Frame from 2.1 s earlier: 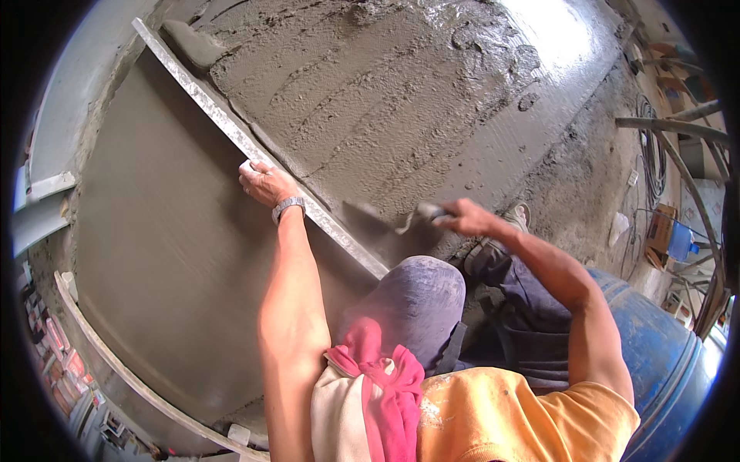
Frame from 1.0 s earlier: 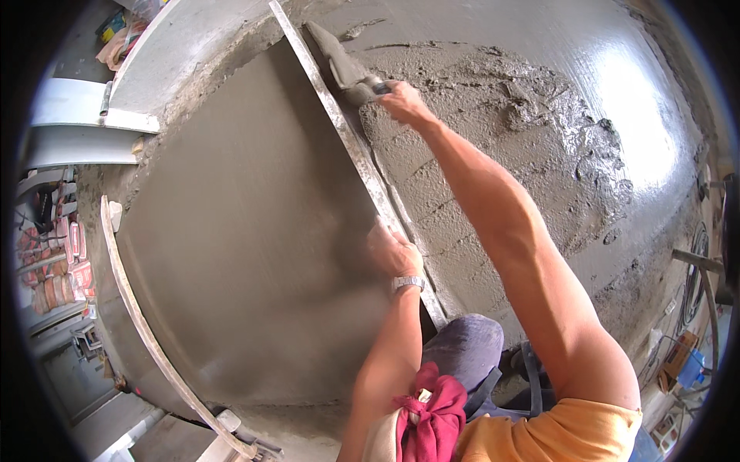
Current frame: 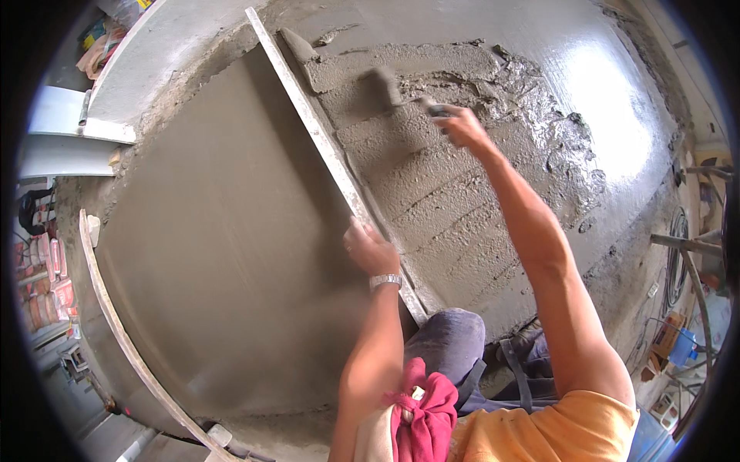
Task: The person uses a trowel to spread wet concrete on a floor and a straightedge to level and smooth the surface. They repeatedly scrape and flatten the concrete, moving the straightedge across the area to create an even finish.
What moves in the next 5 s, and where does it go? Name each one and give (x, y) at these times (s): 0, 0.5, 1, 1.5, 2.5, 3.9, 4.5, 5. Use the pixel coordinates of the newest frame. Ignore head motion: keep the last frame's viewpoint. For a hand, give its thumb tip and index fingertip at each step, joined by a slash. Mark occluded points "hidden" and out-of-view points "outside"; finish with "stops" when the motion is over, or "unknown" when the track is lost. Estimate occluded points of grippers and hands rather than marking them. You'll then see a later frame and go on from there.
long metal straightedge: (335, 165) (334, 162) (337, 150) (330, 144) (334, 144) (326, 154) (330, 162) (321, 161)
pointed steel trowel: (410, 99) (552, 99) (398, 44) (297, 41) (318, 52) (511, 62) (498, 138) (587, 108)
left hand: (369, 227)/(353, 216) (371, 229)/(353, 214) (363, 190)/(340, 184) (370, 191)/(343, 183) (366, 193)/(341, 183) (362, 190)/(337, 185) (354, 190)/(332, 184) (349, 189)/(326, 185)
right hand: (441, 122)/(439, 109) (559, 132)/(559, 129) (427, 80)/(431, 69) (314, 50)/(318, 48) (340, 66)/(345, 61) (527, 85)/(526, 87) (539, 157)/(533, 142) (590, 130)/(588, 123)

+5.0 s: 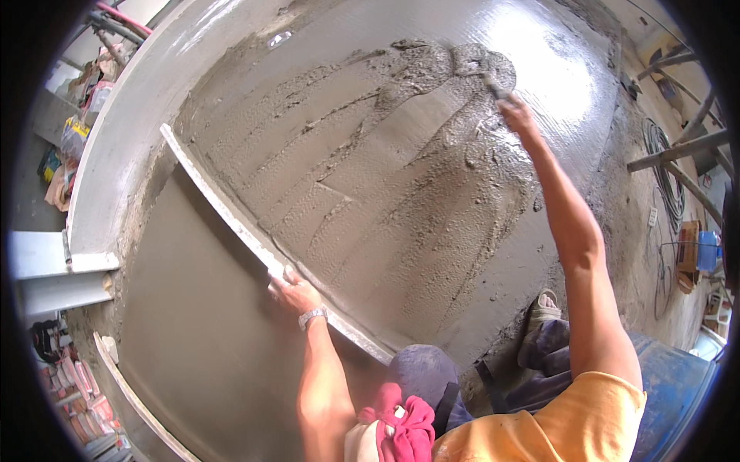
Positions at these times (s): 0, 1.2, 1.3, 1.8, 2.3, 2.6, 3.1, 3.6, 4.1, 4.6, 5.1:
long metal straightedge: (257, 252) (261, 250) (260, 249) (257, 246) (264, 249) (259, 254) (263, 251) (267, 260) (268, 267) (280, 266) (299, 270)
pointed steel trowel: (488, 81) (478, 171) (495, 139) (489, 196) (543, 135) (520, 193) (565, 136) (509, 291) (595, 145) (594, 237) (597, 263)
left hand: (288, 268)/(270, 270) (284, 266)/(268, 268) (282, 266)/(265, 268) (277, 268)/(263, 270) (282, 264)/(266, 268) (281, 265)/(264, 268) (283, 263)/(268, 265) (281, 263)/(264, 267) (278, 263)/(263, 266) (279, 255)/(265, 259) (285, 253)/(267, 260)
right hand: (500, 102)/(497, 96) (508, 174)/(504, 171) (521, 152)/(520, 153) (502, 209)/(496, 201) (546, 146)/(551, 159) (535, 196)/(534, 192) (576, 153)/(581, 160) (534, 278)/(537, 267) (602, 167)/(604, 177) (593, 254)/(599, 258) (589, 280)/(598, 277)

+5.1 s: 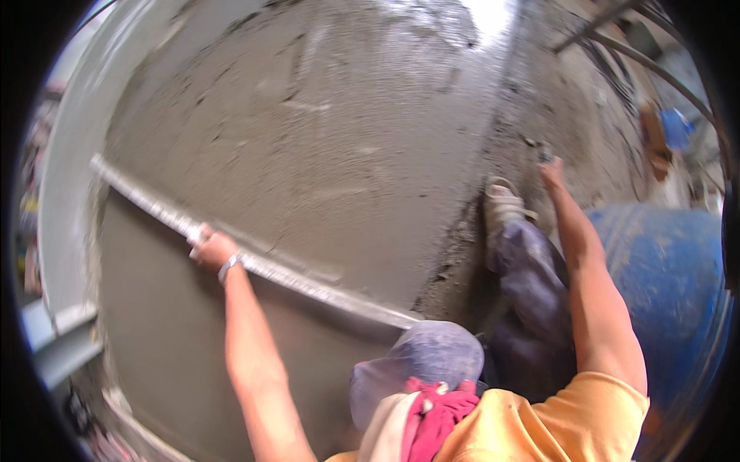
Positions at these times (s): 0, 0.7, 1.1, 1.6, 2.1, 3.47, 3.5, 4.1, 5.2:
long metal straightedge: (216, 243) (207, 248) (227, 257) (226, 255) (230, 257) (263, 254) (260, 254) (245, 243) (265, 237)
left hand: (196, 229)/(186, 245) (199, 231)/(185, 244) (200, 229)/(187, 242) (196, 225)/(181, 237) (204, 231)/(185, 242) (230, 229)/(205, 238) (224, 226)/(201, 236) (213, 220)/(190, 231) (217, 209)/(202, 219)
right hand: (534, 166)/(543, 160) (378, 331)/(355, 300) (387, 322)/(373, 301) (391, 322)/(385, 305) (396, 324)/(390, 307) (427, 317)/(421, 301) (421, 314)/(415, 299) (412, 309)/(406, 295) (419, 297)/(417, 284)

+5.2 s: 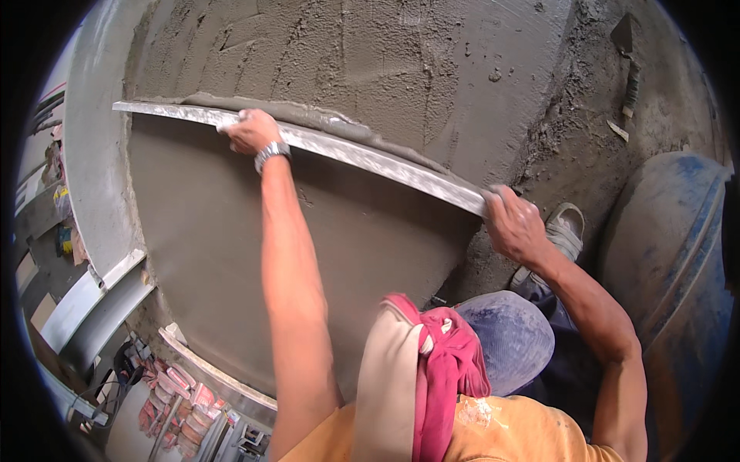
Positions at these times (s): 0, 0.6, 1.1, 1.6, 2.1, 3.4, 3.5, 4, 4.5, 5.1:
long metal straightedge: (294, 136) (270, 128) (283, 121) (294, 119) (279, 110) (276, 104) (276, 107) (293, 99) (293, 97) (300, 96)
pointed steel trowel: (631, 61) (631, 61) (631, 61) (631, 61) (631, 58) outside outside (344, 234) (338, 230) (314, 247)
left hand: (243, 115)/(229, 130) (234, 106)/(219, 122) (242, 102)/(219, 119) (251, 97)/(225, 115) (222, 88)/(216, 106) (237, 86)/(214, 107) (239, 86)/(213, 108) (240, 79)/(210, 105) stops
right hand: (493, 214)/(492, 198) (481, 202)/(477, 185) (495, 198)/(492, 185) (507, 200)/(503, 183) (618, 94)/(632, 99) outside outside (419, 232)/(412, 213) (395, 241)/(394, 238) (364, 282)/(362, 257)

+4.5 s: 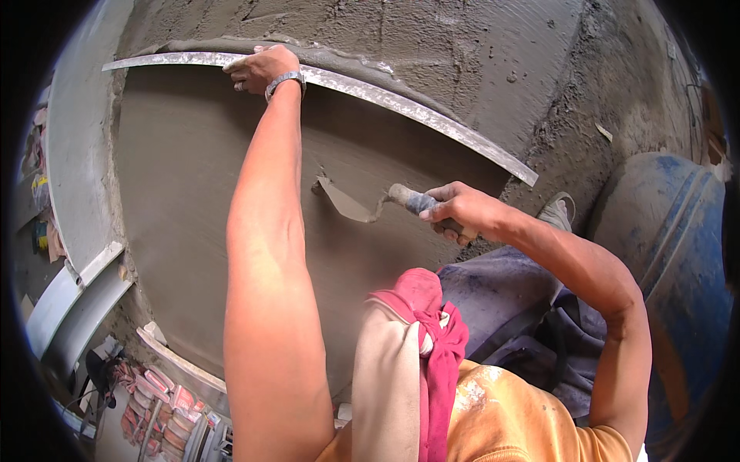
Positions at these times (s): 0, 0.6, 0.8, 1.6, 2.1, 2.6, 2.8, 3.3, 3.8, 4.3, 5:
long metal straightedge: (312, 75) (319, 75) (316, 76) (317, 78) (317, 76) (316, 76) (318, 73) (310, 78) (294, 91) (304, 76) (344, 91)
pointed steel trowel: (383, 201) (351, 219) (361, 200) (345, 230) (361, 188) (417, 193) (438, 199) (638, 84) (615, 94) stops
left hand: (260, 49)/(223, 74) (263, 46)/(224, 73) (260, 48)/(222, 73) (261, 48)/(221, 73) (262, 46)/(222, 73) (263, 46)/(222, 74) (265, 44)/(224, 70) (262, 46)/(227, 72) (248, 58)/(221, 82) (255, 59)/(225, 77) (287, 67)/(250, 85)
right hand: (425, 216)/(420, 215) (388, 259)/(385, 234) (399, 241)/(396, 219) (369, 261)/(374, 240) (382, 229)/(395, 213) (438, 237)/(448, 218) (471, 242)/(475, 221) (613, 102)/(623, 108) (599, 101)/(612, 100) (500, 167)/(500, 148) (527, 188)/(531, 169)

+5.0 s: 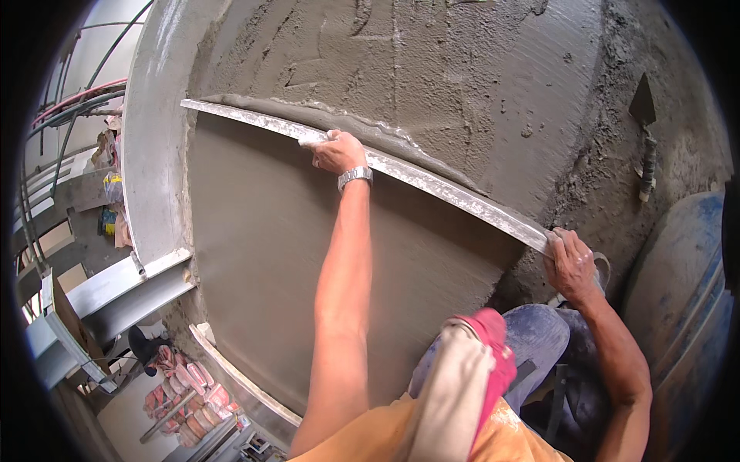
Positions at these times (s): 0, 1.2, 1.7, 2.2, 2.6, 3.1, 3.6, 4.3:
long metal straightedge: (367, 158) (353, 130) (354, 115) (362, 113) (372, 112) (361, 102) (356, 93) (369, 90)
left hand: (326, 130)/(296, 144) (304, 105)/(292, 119) (307, 97)/(289, 112) (316, 94)/(290, 108) (324, 93)/(298, 106) (316, 84)/(300, 97) (315, 76)/(293, 92) (329, 72)/(300, 86)
right hand: (547, 251)/(550, 231) (538, 216)/(538, 199) (539, 209)/(537, 187) (547, 210)/(549, 190) (556, 214)/(559, 196) (549, 194)/(550, 179) (547, 187)/(548, 168) (552, 184)/(554, 164)

